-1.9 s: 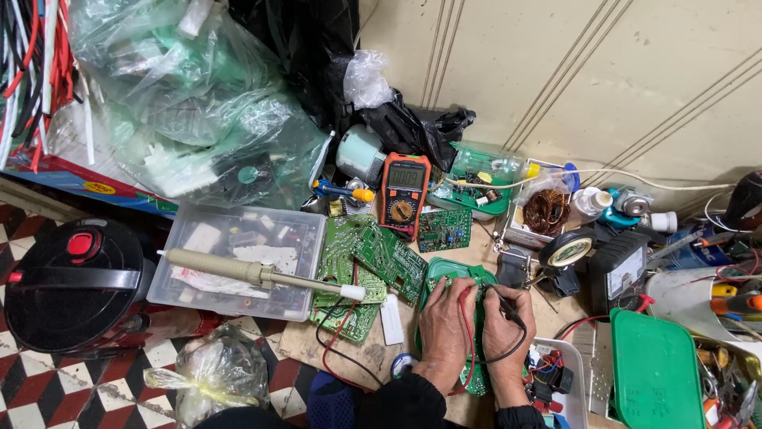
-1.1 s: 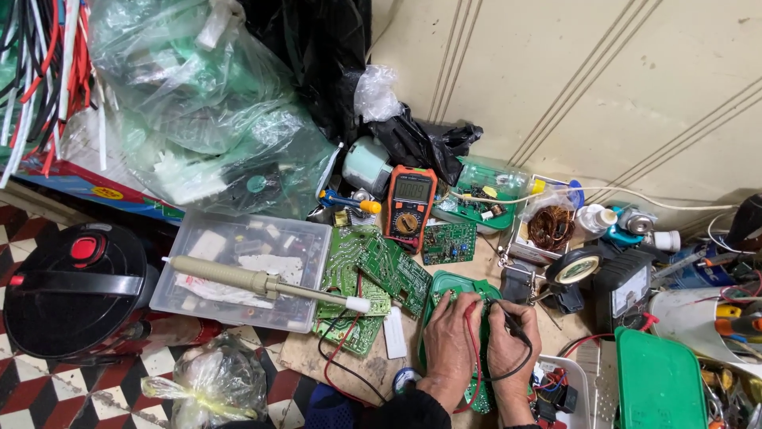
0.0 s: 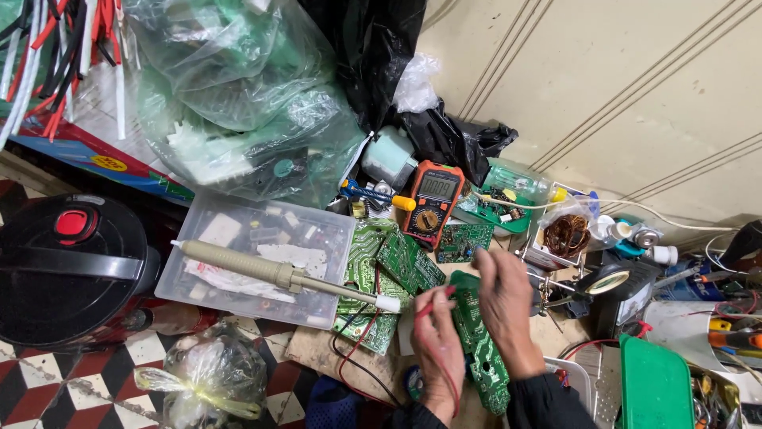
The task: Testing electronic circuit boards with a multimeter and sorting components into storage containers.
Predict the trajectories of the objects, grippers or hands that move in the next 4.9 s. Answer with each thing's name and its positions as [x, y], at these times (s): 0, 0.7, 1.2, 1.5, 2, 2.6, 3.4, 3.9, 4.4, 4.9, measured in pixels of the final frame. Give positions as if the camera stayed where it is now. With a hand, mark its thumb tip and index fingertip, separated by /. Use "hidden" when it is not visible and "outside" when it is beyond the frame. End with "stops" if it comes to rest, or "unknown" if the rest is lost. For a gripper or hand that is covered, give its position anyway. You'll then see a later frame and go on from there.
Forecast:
red multimeter probe: [437, 299] [421, 291] [420, 292] [419, 291] [456, 316] [475, 321] stops
black multimeter probe: hidden hidden hidden hidden [561, 350] [521, 344] [529, 350] [528, 343] stops
left hand: [440, 299]/[450, 291] [417, 295]/[424, 288] [415, 294]/[423, 291] [412, 293]/[420, 289] [463, 322]/[466, 314] [488, 321]/[485, 314] [479, 312]/[481, 310] [486, 315]/[484, 313] stops
right hand: [479, 255]/[473, 268] [431, 234]/[437, 219] [433, 234]/[430, 216] [437, 230]/[437, 214] [588, 350]/[552, 336] [504, 334]/[510, 329] [521, 339]/[521, 334] [513, 328]/[518, 322] [508, 322]/[511, 319] [508, 324]/[510, 320]

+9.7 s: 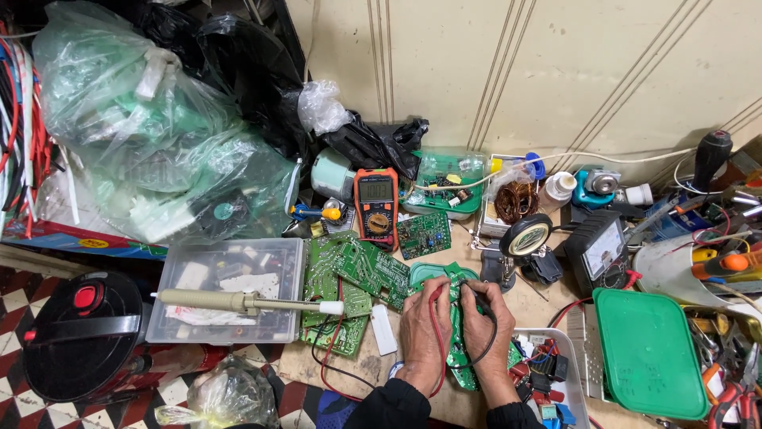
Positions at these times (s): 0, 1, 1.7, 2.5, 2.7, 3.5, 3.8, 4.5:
green and tan circuit board: [458, 328] [458, 328] [458, 328] [458, 328] [469, 330] [485, 333] [469, 372] [431, 396]
red multimeter probe: [437, 292] [437, 291] [421, 319] [446, 409] [425, 428] hidden hidden hidden
black multimeter probe: [480, 299] [479, 299] [496, 346] outside hidden hidden hidden hidden
left hand: [450, 295]/[448, 285] [449, 294]/[447, 285] [433, 321]/[436, 304] [423, 370]/[428, 382] [432, 331]/[424, 324] [451, 334]/[448, 332] [423, 380]/[423, 376] [381, 405]/[380, 385]
right hand: [463, 293]/[467, 288] [462, 291]/[465, 287] [474, 338]/[471, 329] outside/[427, 428] outside/[430, 420] outside/[496, 418] outside/[543, 413] [489, 417]/[478, 400]

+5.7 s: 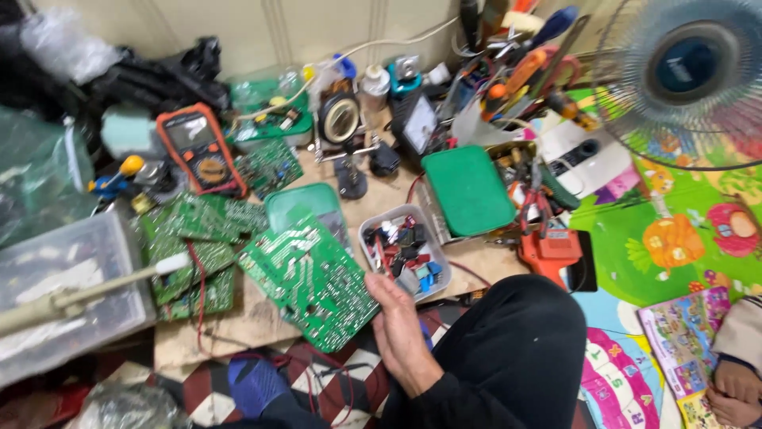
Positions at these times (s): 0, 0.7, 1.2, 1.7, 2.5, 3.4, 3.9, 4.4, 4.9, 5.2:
green and tan circuit board: [310, 282] [301, 284] [255, 293] [255, 307] [272, 317] [286, 300] [295, 294] [296, 294] [295, 300] [293, 303]
right hand: [369, 280]/[355, 278] [364, 279]/[347, 277] [317, 332]/[308, 311] [316, 322]/[317, 290] [330, 310]/[324, 296] [415, 259]/[400, 245] [407, 275]/[404, 254] [426, 254]/[435, 230] [424, 240]/[438, 230] [431, 234]/[435, 238]

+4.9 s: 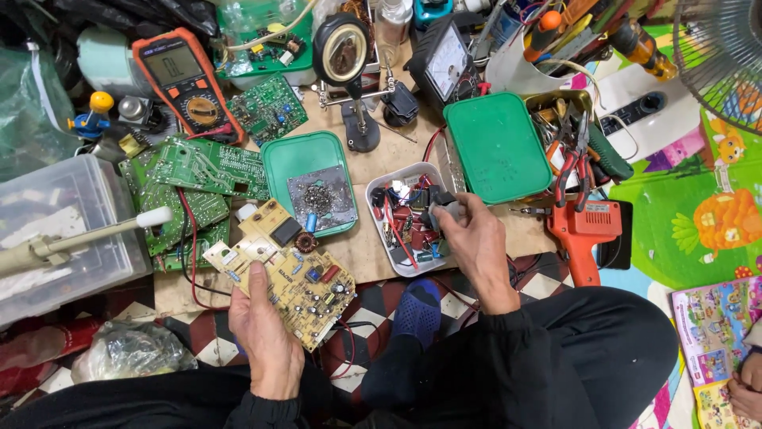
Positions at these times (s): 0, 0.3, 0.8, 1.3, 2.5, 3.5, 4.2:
small red capacitor: hidden hidden hidden hidden [463, 209] [440, 209] [445, 210]
right hand: [436, 213]/[455, 202] [446, 207]/[450, 211] [442, 227]/[436, 219] [417, 246]/[422, 235] [464, 211]/[470, 221] [449, 217]/[454, 199] [455, 219]/[459, 199]

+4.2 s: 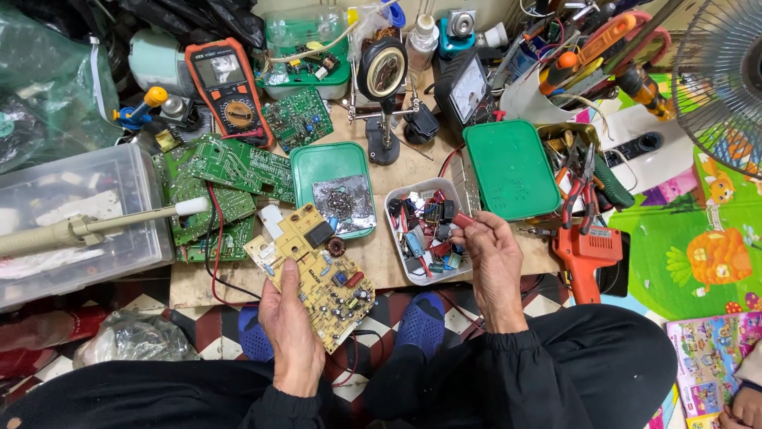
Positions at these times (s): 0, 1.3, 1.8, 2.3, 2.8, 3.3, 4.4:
green and tan circuit board: [312, 276] [299, 291] [275, 311] [302, 298] [321, 294] [326, 293] [332, 293]
green plastic lid: [512, 169] [512, 169] [512, 169] [512, 169] [505, 169] [507, 173] [430, 224]
left hand: [288, 268]/[299, 265] [271, 282]/[286, 280] [246, 302]/[263, 298] [270, 289]/[287, 287] [291, 283]/[307, 284] [295, 281]/[309, 284] [302, 277]/[316, 274]
right hand: [473, 231]/[477, 213] [387, 231]/[394, 212] [326, 218]/[358, 182] [470, 202]/[493, 188] [502, 177]/[556, 164] [541, 199]/[551, 204] [476, 245]/[474, 239]

